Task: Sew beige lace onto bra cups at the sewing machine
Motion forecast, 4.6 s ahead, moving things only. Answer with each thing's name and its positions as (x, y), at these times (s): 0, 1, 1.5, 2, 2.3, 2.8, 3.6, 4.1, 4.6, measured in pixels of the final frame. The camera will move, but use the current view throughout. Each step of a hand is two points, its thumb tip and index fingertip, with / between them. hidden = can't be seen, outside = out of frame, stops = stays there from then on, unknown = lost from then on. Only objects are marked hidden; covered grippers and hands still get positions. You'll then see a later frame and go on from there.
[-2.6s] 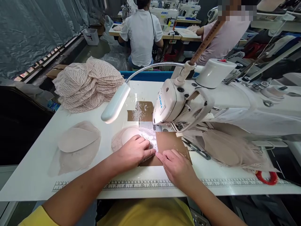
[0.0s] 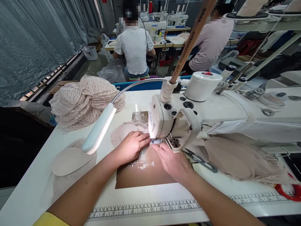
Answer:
beige lace bra cup: (129, 136) (138, 159) (138, 154) (138, 149) (137, 144) (136, 141) (136, 140) (134, 139) (133, 139)
left hand: (144, 146)/(153, 140) (146, 157)/(154, 148) (146, 155)/(154, 147) (147, 153)/(153, 147) (147, 151)/(154, 145) (147, 149)/(152, 141) (148, 155)/(154, 148) (149, 156)/(152, 147) (149, 154)/(150, 156)
right hand: (163, 151)/(153, 144) (164, 152)/(153, 147) (163, 151)/(154, 146) (163, 150)/(154, 145) (165, 151)/(154, 145) (162, 151)/(153, 145) (163, 151)/(153, 145) (162, 151)/(154, 145) (155, 152)/(153, 152)

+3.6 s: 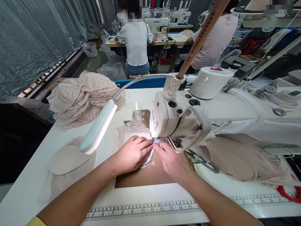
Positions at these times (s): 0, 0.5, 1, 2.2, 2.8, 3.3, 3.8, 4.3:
beige lace bra cup: (137, 139) (135, 137) (133, 137) (132, 135) (131, 133) (129, 129) (118, 126) (117, 128)
beige lace bra cup: (71, 166) (71, 166) (71, 166) (71, 166) (71, 166) (71, 166) (71, 166) (95, 195)
left hand: (149, 154)/(154, 147) (150, 155)/(153, 146) (150, 153)/(150, 155) (149, 154)/(151, 154) (148, 150)/(153, 146) (140, 140)/(146, 135) (128, 135)/(129, 127) (81, 177)/(85, 175)
right hand: (164, 151)/(154, 144) (163, 150)/(154, 144) (156, 152)/(153, 151) (164, 154)/(153, 149) (163, 152)/(152, 145) (162, 151)/(153, 147) (160, 153)/(152, 150) (160, 155)/(152, 151)

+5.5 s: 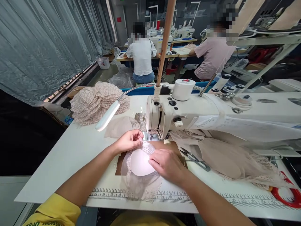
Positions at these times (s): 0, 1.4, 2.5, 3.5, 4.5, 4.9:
beige lace bra cup: (142, 168) (144, 165) (138, 153) (137, 150) (136, 151) (137, 148)
left hand: (147, 143)/(143, 139) (147, 150)/(149, 150) (141, 146)/(148, 142) (142, 145)/(148, 142) (145, 150)/(153, 144) (141, 143)/(143, 141)
right hand: (152, 158)/(156, 165) (155, 150)/(152, 148) (159, 145)/(153, 143) (159, 148)/(151, 144) stops

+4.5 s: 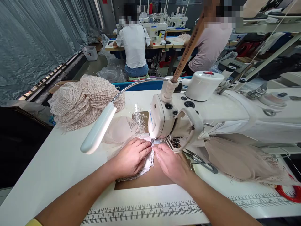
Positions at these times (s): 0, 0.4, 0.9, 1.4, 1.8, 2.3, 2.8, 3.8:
beige lace bra cup: (137, 158) (138, 156) (136, 155) (137, 151) (137, 152) stops
left hand: (147, 157)/(156, 149) (143, 150)/(144, 146) (135, 148)/(132, 148) (143, 153)/(143, 146) (140, 153)/(141, 150) (139, 154)/(139, 154) (148, 153)/(150, 152) (143, 157)/(153, 149)
right hand: (161, 153)/(153, 147) (161, 154)/(153, 148) (155, 165)/(151, 162) (154, 163)/(148, 160) (155, 162)/(151, 157) (156, 163)/(153, 162) (153, 169)/(150, 166) (164, 155)/(154, 149)

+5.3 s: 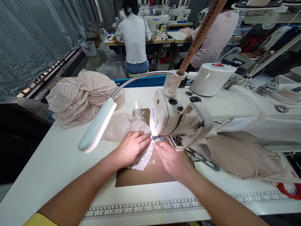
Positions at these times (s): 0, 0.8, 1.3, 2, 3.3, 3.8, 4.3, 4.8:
beige lace bra cup: (139, 146) (138, 141) (137, 138) (136, 137) (133, 134) (140, 151) (140, 146) (141, 149)
left hand: (146, 146)/(153, 139) (149, 151)/(154, 144) (150, 154)/(153, 142) (151, 154)/(153, 144) (146, 144)/(152, 138) (147, 169)/(144, 155) (149, 151)/(139, 160) (147, 160)/(146, 162)
right hand: (162, 150)/(153, 144) (165, 153)/(153, 144) (165, 155)/(155, 150) (164, 162)/(155, 161) (165, 152)/(155, 144) (164, 150)/(155, 144) (162, 153)/(154, 147) (159, 155)/(158, 159)

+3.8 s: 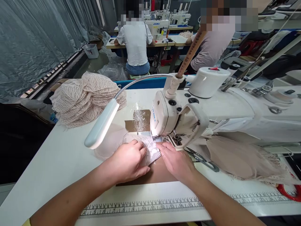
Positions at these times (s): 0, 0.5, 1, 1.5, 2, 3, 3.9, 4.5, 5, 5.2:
beige lace bra cup: (141, 151) (141, 146) (142, 149) (142, 150) (139, 146) (132, 136) (130, 131) (141, 174) (138, 175) (138, 177)
dark metal scissors: (203, 160) (203, 160) (203, 160) (203, 160) (203, 160) (203, 160) (203, 160) (192, 156) (189, 170) (162, 163)
left hand: (148, 169)/(145, 155) (149, 151)/(140, 159) (148, 160)/(146, 162) (146, 159)/(156, 150) (147, 156)/(155, 146) (144, 146)/(153, 140) (145, 141)/(147, 134) (139, 167)/(144, 150) (140, 156)/(137, 155) (141, 159)/(136, 156)
right hand: (165, 150)/(156, 145) (162, 154)/(154, 148) (159, 155)/(158, 159) (162, 159)/(158, 161) (162, 157)/(156, 155) (158, 151)/(154, 145) (162, 154)/(156, 147) (203, 161)/(191, 153) (190, 170)/(183, 165) (164, 161)/(156, 161)

